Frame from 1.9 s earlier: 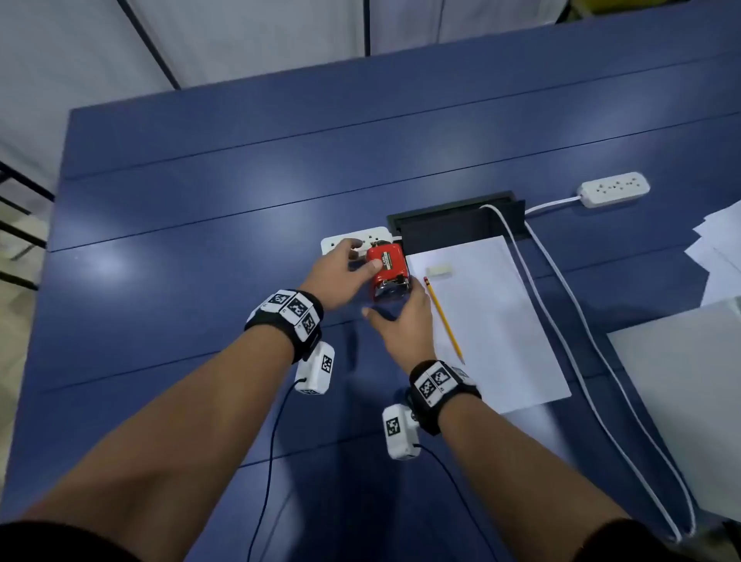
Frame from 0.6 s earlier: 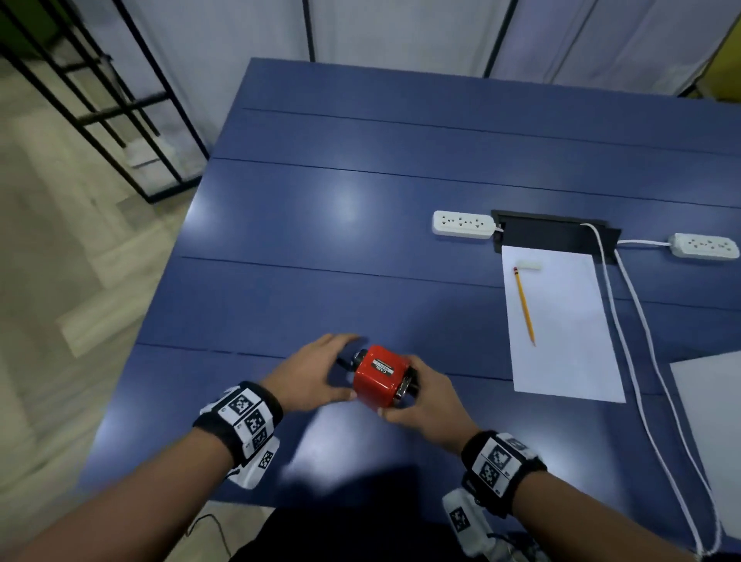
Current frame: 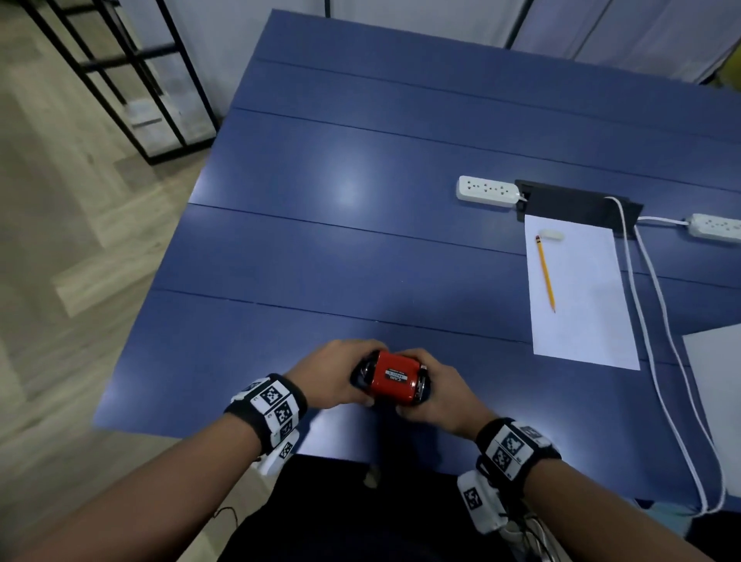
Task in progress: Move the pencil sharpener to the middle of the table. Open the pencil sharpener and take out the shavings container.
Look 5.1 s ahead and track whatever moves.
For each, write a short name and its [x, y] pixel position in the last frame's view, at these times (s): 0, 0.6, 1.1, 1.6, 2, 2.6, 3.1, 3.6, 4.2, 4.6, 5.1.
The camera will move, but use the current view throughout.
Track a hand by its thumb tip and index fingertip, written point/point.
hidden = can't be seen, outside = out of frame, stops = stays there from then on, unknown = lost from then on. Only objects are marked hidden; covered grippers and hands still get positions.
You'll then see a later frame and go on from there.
red pencil sharpener: [393, 378] [394, 379] [395, 382] [394, 387] [395, 388] [402, 389] [404, 389] [402, 399] [399, 394] [403, 390] [403, 387]
left hand: [373, 405]/[387, 357] [381, 406]/[391, 357] [377, 410]/[381, 359] [380, 440]/[362, 388] [396, 412]/[384, 380] [382, 413]/[379, 391] [383, 412]/[378, 392] [381, 422]/[356, 397] [376, 403]/[413, 364] [372, 398]/[417, 361] [370, 393]/[415, 358]
right hand: [401, 409]/[394, 359] [405, 409]/[395, 364] [406, 409]/[404, 372] [410, 433]/[409, 360] [403, 425]/[414, 365] [401, 422]/[411, 367] [402, 420]/[407, 363] [411, 438]/[427, 360] [409, 441]/[434, 374] [388, 419]/[423, 391] [389, 410]/[425, 389]

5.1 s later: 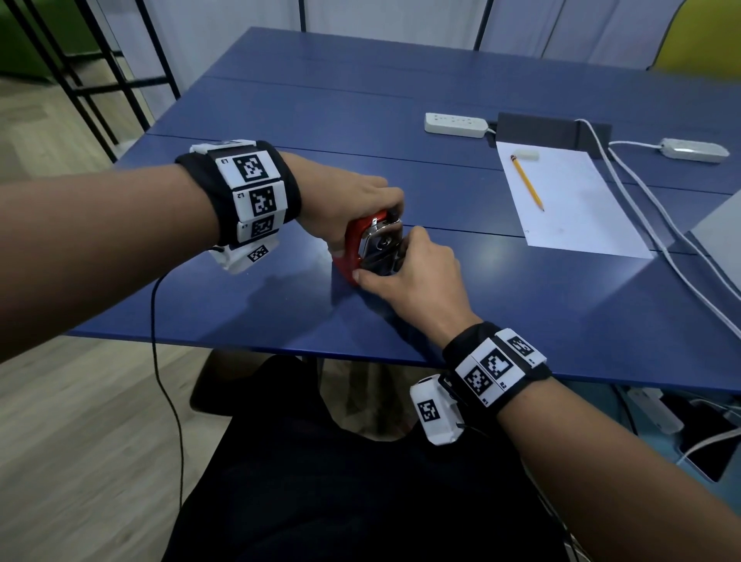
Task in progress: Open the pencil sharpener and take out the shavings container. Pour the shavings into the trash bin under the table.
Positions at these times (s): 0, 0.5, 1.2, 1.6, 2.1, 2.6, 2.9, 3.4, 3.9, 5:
clear plastic shavings container: [380, 270] [381, 269] [380, 269] [382, 271] [399, 284] [412, 298] [414, 299] [359, 304] [274, 329] [167, 396]
left hand: [331, 261]/[384, 219] [328, 260]/[383, 219] [328, 262]/[382, 219] [326, 258]/[381, 218] [331, 259]/[384, 216] [328, 246]/[394, 212] [341, 282]/[371, 164] [302, 334]/[302, 251] [259, 371]/[260, 268] [157, 429]/[154, 380]
right hand: [354, 273]/[400, 257] [361, 276]/[405, 263] [353, 270]/[397, 259] [364, 279]/[409, 273] [386, 300]/[432, 289] [403, 318]/[439, 289] [406, 326]/[437, 271] [361, 332]/[382, 283] [282, 360]/[297, 300] [191, 383]/[193, 395]

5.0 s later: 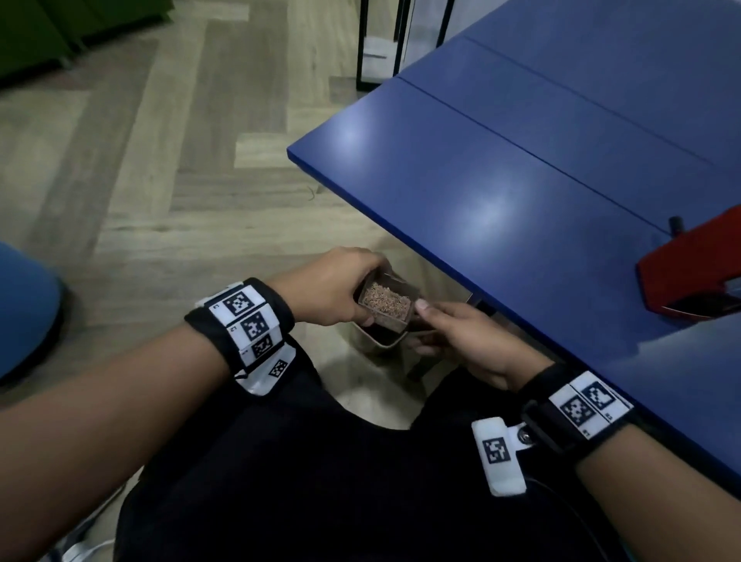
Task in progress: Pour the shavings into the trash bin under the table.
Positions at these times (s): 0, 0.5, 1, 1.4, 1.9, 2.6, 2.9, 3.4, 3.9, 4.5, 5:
clear plastic shavings container: [388, 301] [394, 288] [392, 303] [396, 307] [397, 307] [395, 306] [398, 302] [394, 303] [394, 304] [398, 302] [389, 305]
small square trash bin: [380, 324] [380, 324] [378, 300] [380, 303] [381, 304] [381, 305] [381, 305] [380, 306] [380, 306] [382, 307] [373, 311]
left hand: [371, 325]/[383, 281] [377, 298]/[392, 267] [356, 300]/[360, 290] [351, 307]/[353, 304] [351, 310]/[353, 308] [354, 318]/[354, 315] [354, 318]/[355, 316] [354, 321]/[352, 319] [350, 327]/[351, 328] [345, 336]/[350, 334] [341, 334]/[340, 333]
right hand: [416, 304]/[403, 313] [409, 288]/[403, 289] [404, 302]/[400, 301] [395, 310]/[406, 309] [396, 313]/[410, 304] [395, 317]/[409, 304] [395, 317]/[407, 303] [395, 317]/[404, 302] [396, 315]/[406, 301] [397, 316]/[407, 303] [391, 320]/[398, 306]

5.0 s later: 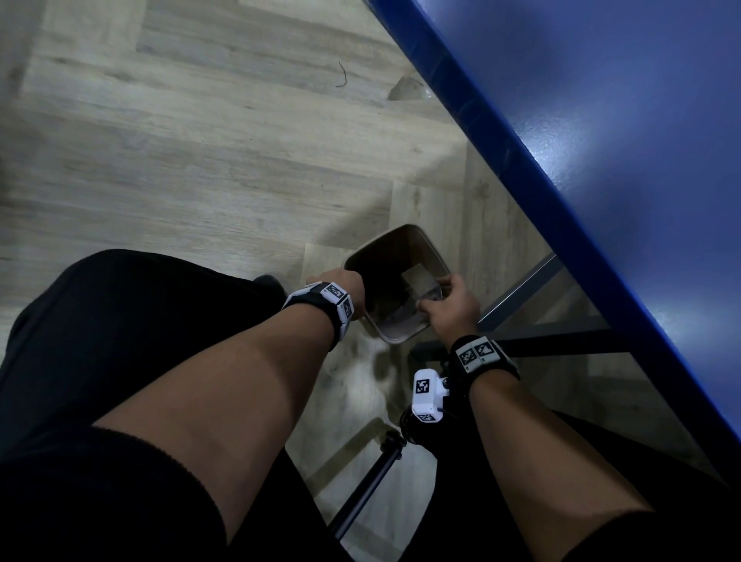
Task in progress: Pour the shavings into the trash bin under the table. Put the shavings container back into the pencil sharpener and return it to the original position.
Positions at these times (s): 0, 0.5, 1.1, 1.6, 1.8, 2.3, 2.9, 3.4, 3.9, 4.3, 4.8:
clear plastic shavings container: [421, 283] [416, 284] [441, 311] [457, 398] [520, 560] hidden outside outside outside outside outside
small square trash bin: [397, 284] [394, 286] [392, 307] [392, 307] [392, 307] hidden hidden hidden hidden hidden hidden
left hand: [347, 307]/[346, 305] [352, 318]/[347, 310] [412, 326]/[436, 256] [423, 444]/[449, 352] outside/[503, 481] unknown
right hand: [418, 304]/[434, 288] [412, 305]/[426, 289] [457, 301]/[455, 300] [500, 393]/[469, 388] outside/[527, 505] unknown

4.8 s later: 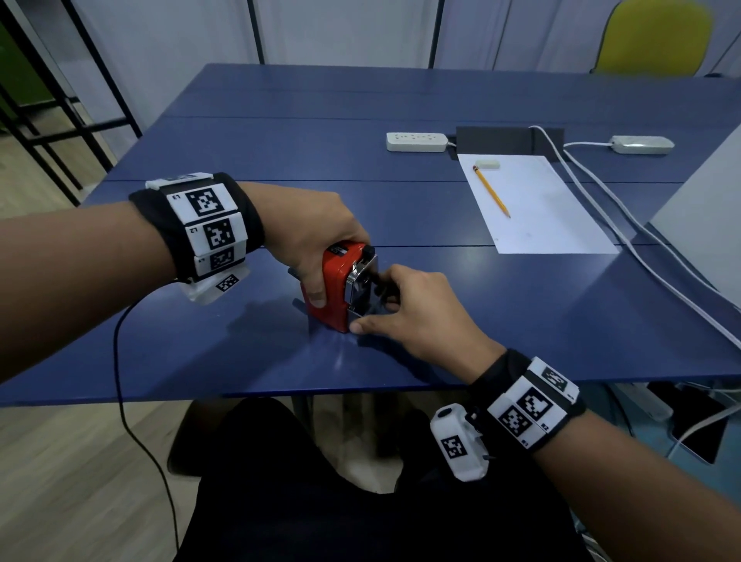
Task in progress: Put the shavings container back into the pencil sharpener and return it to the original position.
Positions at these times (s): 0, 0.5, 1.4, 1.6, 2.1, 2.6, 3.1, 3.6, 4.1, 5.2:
red pencil sharpener: [345, 285] [348, 286] [345, 273] [346, 270] [346, 269] [346, 266] [349, 261] [368, 254] [386, 241] [436, 144]
clear plastic shavings container: [368, 311] [366, 311] [355, 307] [352, 307] [350, 301] [347, 298] [352, 295] hidden hidden hidden
left hand: [330, 315]/[351, 271] [325, 297]/[357, 229] [305, 280]/[364, 240] [309, 277]/[375, 239] [310, 275]/[373, 239] [304, 267]/[366, 206] [337, 294]/[330, 255] [319, 271]/[318, 234] [281, 294]/[296, 265] [332, 316]/[336, 264]
right hand: [350, 332]/[376, 296] [372, 320]/[378, 280] [354, 319]/[379, 298] [348, 310]/[375, 305] [358, 298]/[373, 302] [352, 295]/[381, 288] [354, 314]/[358, 266] [323, 282]/[400, 215] [358, 255]/[404, 200] [418, 141]/[454, 111]

